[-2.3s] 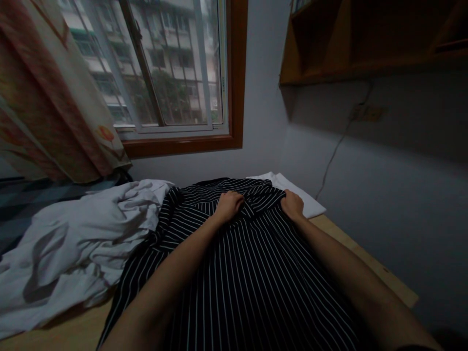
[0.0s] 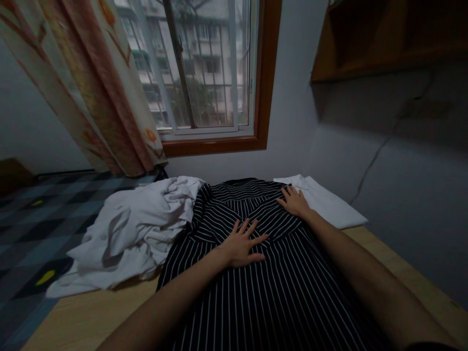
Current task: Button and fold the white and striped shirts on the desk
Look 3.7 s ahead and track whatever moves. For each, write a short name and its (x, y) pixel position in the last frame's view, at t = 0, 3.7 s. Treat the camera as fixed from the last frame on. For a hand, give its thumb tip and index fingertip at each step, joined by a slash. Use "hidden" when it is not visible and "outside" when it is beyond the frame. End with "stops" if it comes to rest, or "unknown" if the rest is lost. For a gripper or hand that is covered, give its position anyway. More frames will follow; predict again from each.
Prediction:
black striped shirt: (256, 263) (274, 289)
left hand: (264, 258)/(267, 235) outside
right hand: (278, 200)/(283, 190) (221, 228)/(227, 219)

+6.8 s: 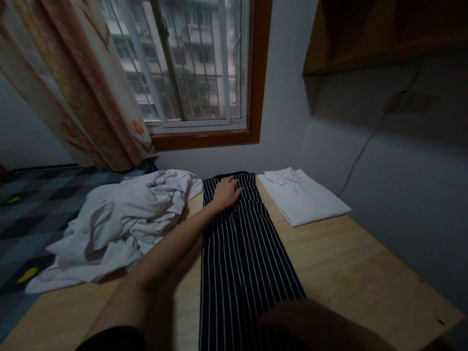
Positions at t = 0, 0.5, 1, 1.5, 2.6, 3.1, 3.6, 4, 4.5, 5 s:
black striped shirt: (245, 258) (247, 255) (242, 249) (246, 263) hidden hidden (251, 257) (244, 249) stops
left hand: (241, 191)/(239, 183) (252, 261)/(250, 230) (251, 266)/(251, 231) (246, 248)/(248, 229) unknown

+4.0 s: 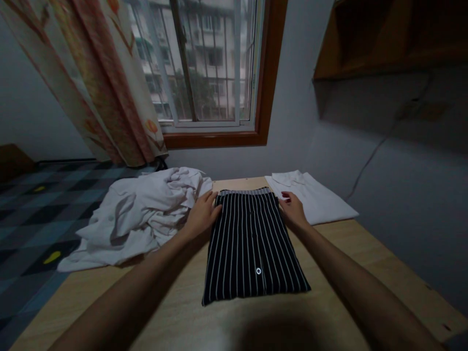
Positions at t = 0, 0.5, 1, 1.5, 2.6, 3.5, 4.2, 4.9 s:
black striped shirt: (252, 244) (250, 238) (252, 240) (249, 242) (251, 240) (258, 234) (264, 251) (262, 253)
left hand: (221, 205)/(218, 193) (256, 283)/(249, 245) (245, 241)/(243, 226) (242, 220)/(240, 207) (222, 338)/(243, 285) (228, 265)/(239, 260) (213, 210)/(207, 199) (230, 235)/(227, 225)
right hand: (280, 198)/(280, 193) (251, 255)/(252, 230) (264, 227)/(260, 221) (244, 214)/(247, 201) (294, 315)/(279, 271) (305, 245)/(298, 239) (277, 188)/(276, 182) (289, 324)/(286, 288)

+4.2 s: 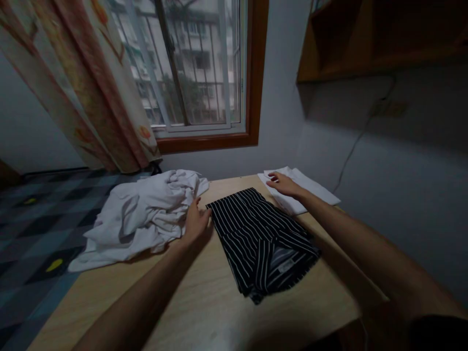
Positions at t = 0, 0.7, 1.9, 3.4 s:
black striped shirt: (260, 239) (258, 240) (256, 249) (297, 186)
left hand: (211, 207)/(205, 197) (228, 227)/(224, 220) (241, 255)/(238, 239) (280, 182)/(271, 170)
right hand: (267, 183)/(267, 177) (283, 297)/(280, 268) (279, 228)/(275, 222) (319, 178)/(324, 166)

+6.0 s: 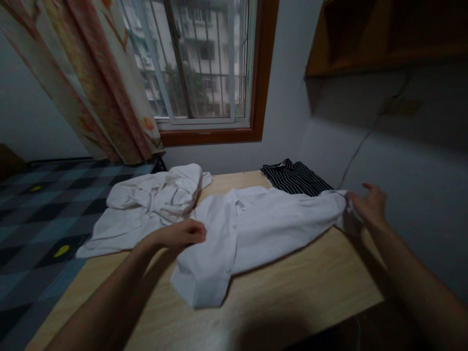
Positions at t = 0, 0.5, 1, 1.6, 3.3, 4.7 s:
white button-up shirt: (252, 231) (257, 241) (258, 240) (261, 215) (249, 209) (254, 251)
left hand: (209, 239)/(199, 242) (222, 205)/(209, 195) (219, 204)/(214, 205) (202, 155)/(196, 156) (178, 192)/(173, 199) (227, 294)/(237, 279)
right hand: (346, 190)/(360, 183) (300, 194)/(300, 193) (293, 202)/(293, 204) (329, 154)/(326, 152) (336, 193)/(335, 191) (328, 242)/(323, 237)

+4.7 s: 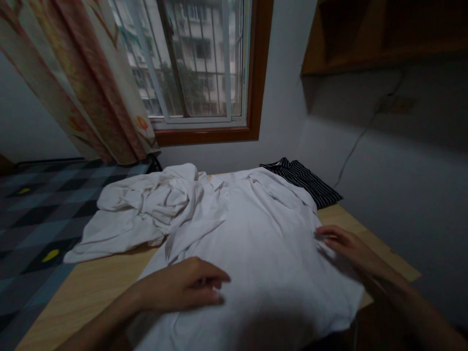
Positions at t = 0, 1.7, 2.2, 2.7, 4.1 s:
white button-up shirt: (249, 253) (240, 252) (241, 261) (236, 256) (243, 260)
left hand: (220, 300)/(231, 283) (239, 211)/(234, 196) (231, 244)/(233, 214) (225, 296)/(233, 267) (243, 242)/(240, 221)
right hand: (324, 242)/(319, 236) (304, 252)/(300, 255) (302, 214)/(300, 207) (279, 196)/(276, 196) (333, 208)/(325, 197)

